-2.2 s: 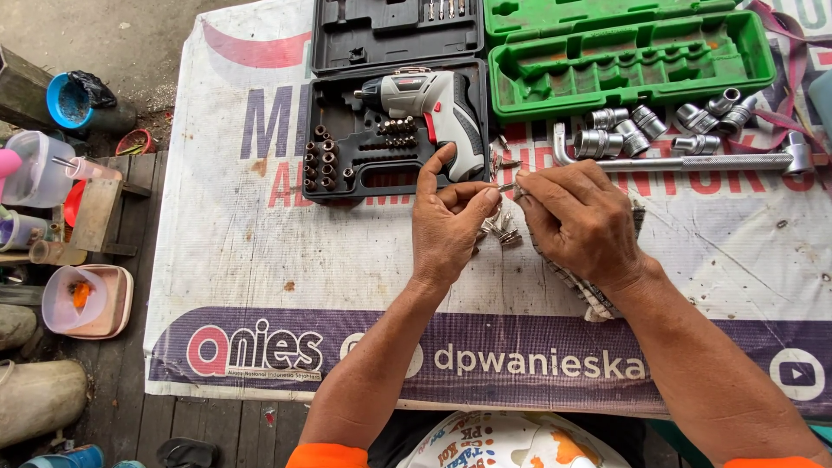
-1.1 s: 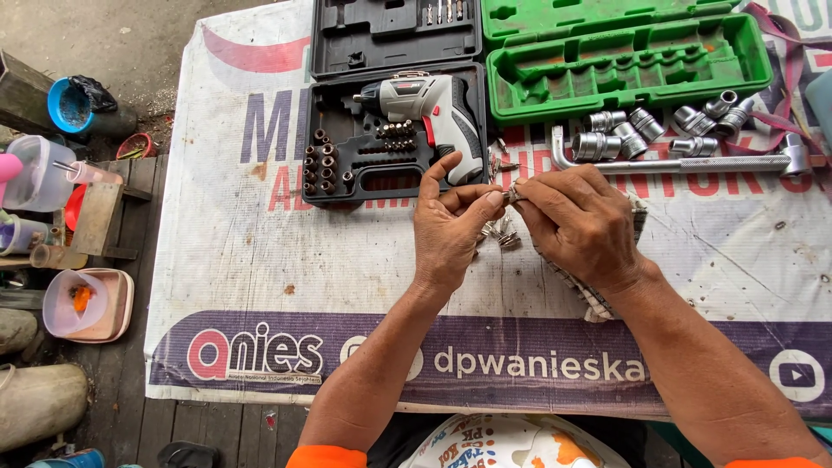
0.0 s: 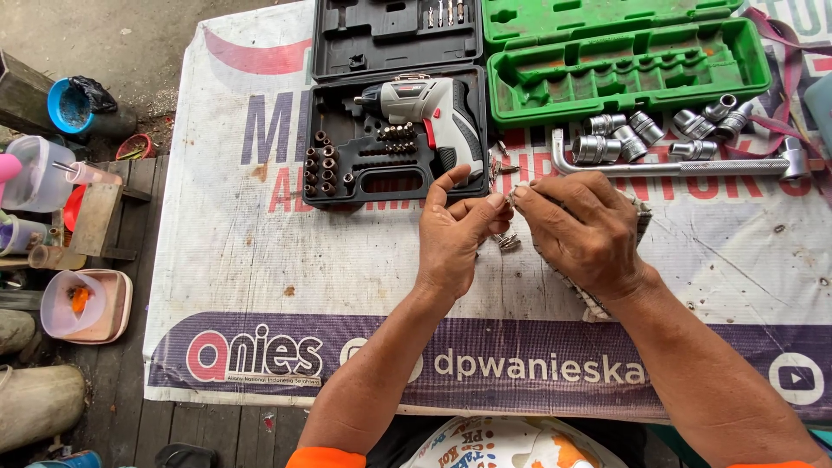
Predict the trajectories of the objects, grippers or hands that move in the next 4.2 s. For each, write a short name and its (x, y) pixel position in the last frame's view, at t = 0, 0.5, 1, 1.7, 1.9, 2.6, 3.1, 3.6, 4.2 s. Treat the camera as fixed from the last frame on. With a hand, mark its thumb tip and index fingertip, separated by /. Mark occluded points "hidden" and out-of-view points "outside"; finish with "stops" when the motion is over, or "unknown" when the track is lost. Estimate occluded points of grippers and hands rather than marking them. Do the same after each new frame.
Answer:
left hand: (498, 197)/(468, 173) (495, 195)/(478, 167) (491, 195)/(474, 167) (493, 195)/(482, 175) (495, 195)/(474, 169) (505, 201)/(467, 165) (515, 212)/(471, 157) (499, 199)/(466, 160) (501, 202)/(468, 159)

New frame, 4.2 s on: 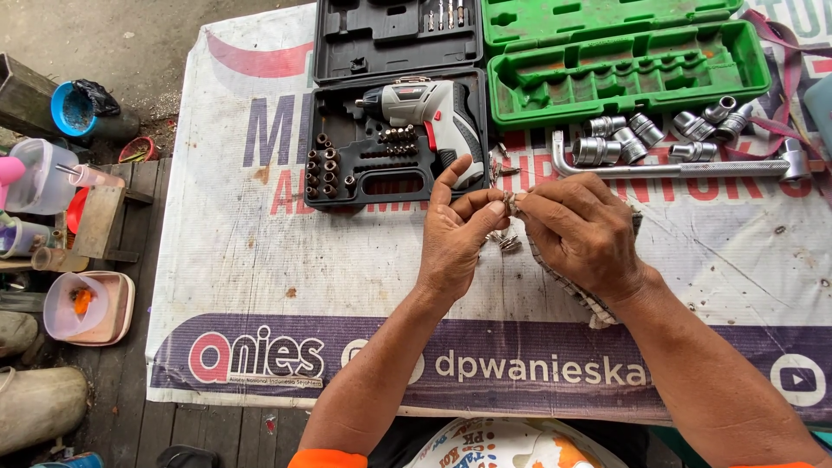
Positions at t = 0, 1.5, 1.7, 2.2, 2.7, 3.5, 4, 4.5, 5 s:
left hand: (501, 203)/(468, 161) (517, 210)/(488, 161) (514, 210)/(491, 165) (509, 213)/(493, 164) (504, 206)/(481, 174) (500, 202)/(482, 174) (507, 207)/(470, 165) (506, 208)/(488, 168) (515, 210)/(497, 175)
right hand: (526, 199)/(521, 204) (524, 199)/(525, 198) (526, 197)/(526, 198) (530, 194)/(528, 196) (538, 190)/(531, 189) (528, 196)/(519, 200) (529, 199)/(519, 198) (528, 193)/(519, 193) (531, 192)/(530, 189)

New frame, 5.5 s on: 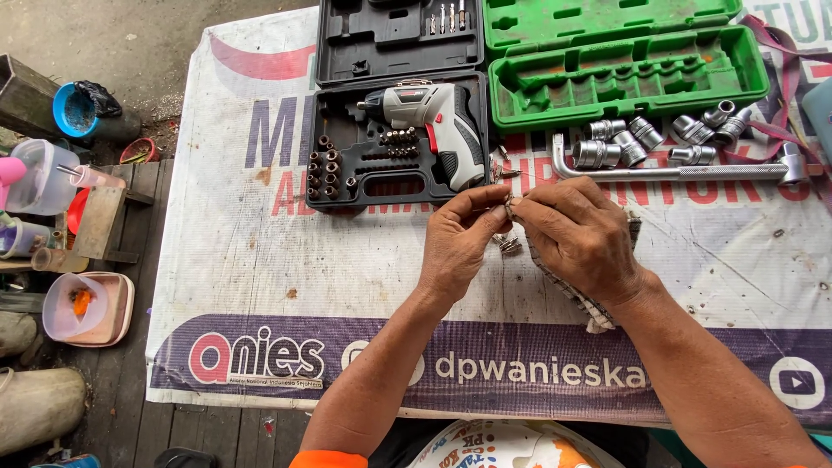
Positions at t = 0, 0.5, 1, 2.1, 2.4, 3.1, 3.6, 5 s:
left hand: (506, 205)/(504, 185) (500, 202)/(496, 188) (493, 198)/(487, 186) (504, 200)/(487, 170) (507, 201)/(489, 172) (508, 205)/(482, 167) (501, 204)/(462, 163) (500, 203)/(469, 169)

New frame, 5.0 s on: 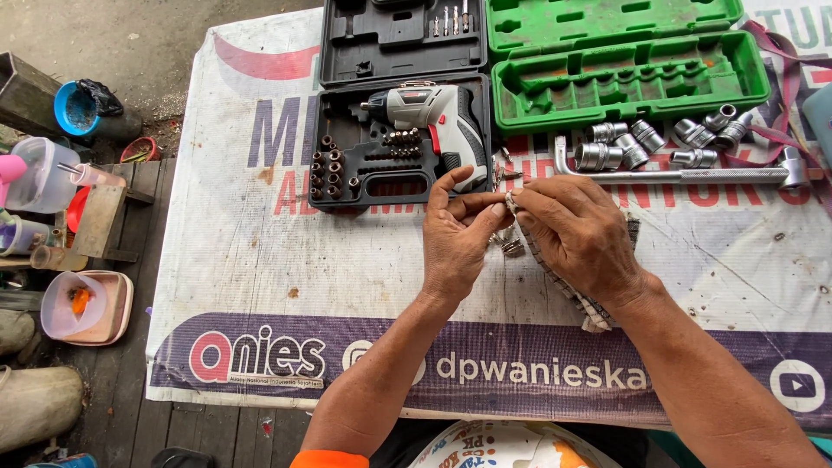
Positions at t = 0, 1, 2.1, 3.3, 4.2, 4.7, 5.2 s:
checkered cloth rag: (577, 295) (585, 298) (583, 298) (588, 299) (590, 302) (592, 304) (595, 307)
right hand: (522, 208)/(513, 194) (524, 208)/(527, 203) (526, 209)/(526, 204) (532, 200)/(529, 202) (526, 208)/(524, 206) stops

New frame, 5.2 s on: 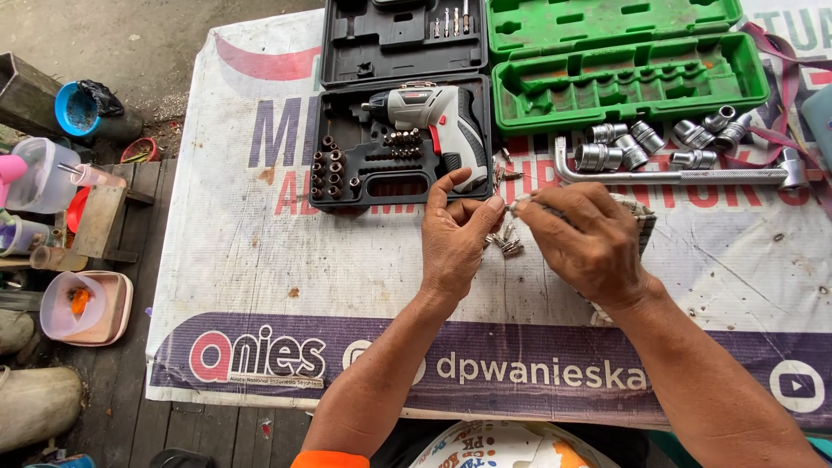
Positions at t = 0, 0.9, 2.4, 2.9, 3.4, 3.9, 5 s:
checkered cloth rag: (593, 306) (596, 306) (567, 288) (556, 284) (556, 285) (554, 285) (591, 288)
small metal screwdriver bit: (507, 207) (507, 206) (484, 189) hidden hidden hidden hidden
left hand: (499, 198)/(469, 174) (496, 198)/(462, 169) (474, 186)/(440, 149) (381, 155)/(346, 115) (375, 129)/(376, 112) (375, 140)/(383, 75) (499, 222)/(507, 174)
right hand: (531, 205)/(519, 208) (535, 205)/(519, 204) (509, 185)/(503, 185) (497, 191)/(497, 188) (496, 196)/(494, 190) (493, 197)/(494, 186) (528, 202)/(523, 193)

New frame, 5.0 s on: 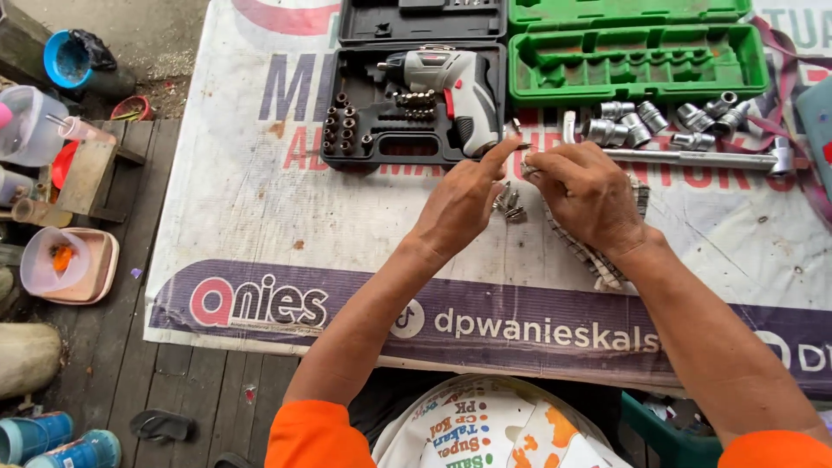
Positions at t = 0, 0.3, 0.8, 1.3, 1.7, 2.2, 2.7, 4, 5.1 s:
left hand: (504, 189)/(518, 140) (505, 196)/(515, 142) (511, 182)/(512, 139) (518, 185)/(500, 139) (520, 185)/(504, 140) (521, 186)/(505, 142) (516, 182)/(501, 144) (521, 177)/(503, 146) (511, 178)/(481, 139)
right hand: (534, 171)/(530, 161) (536, 179)/(533, 165) (542, 168)/(542, 159) (538, 180)/(522, 173) (545, 169)/(533, 163) (552, 170)/(538, 162) (547, 172)/(537, 166) stops

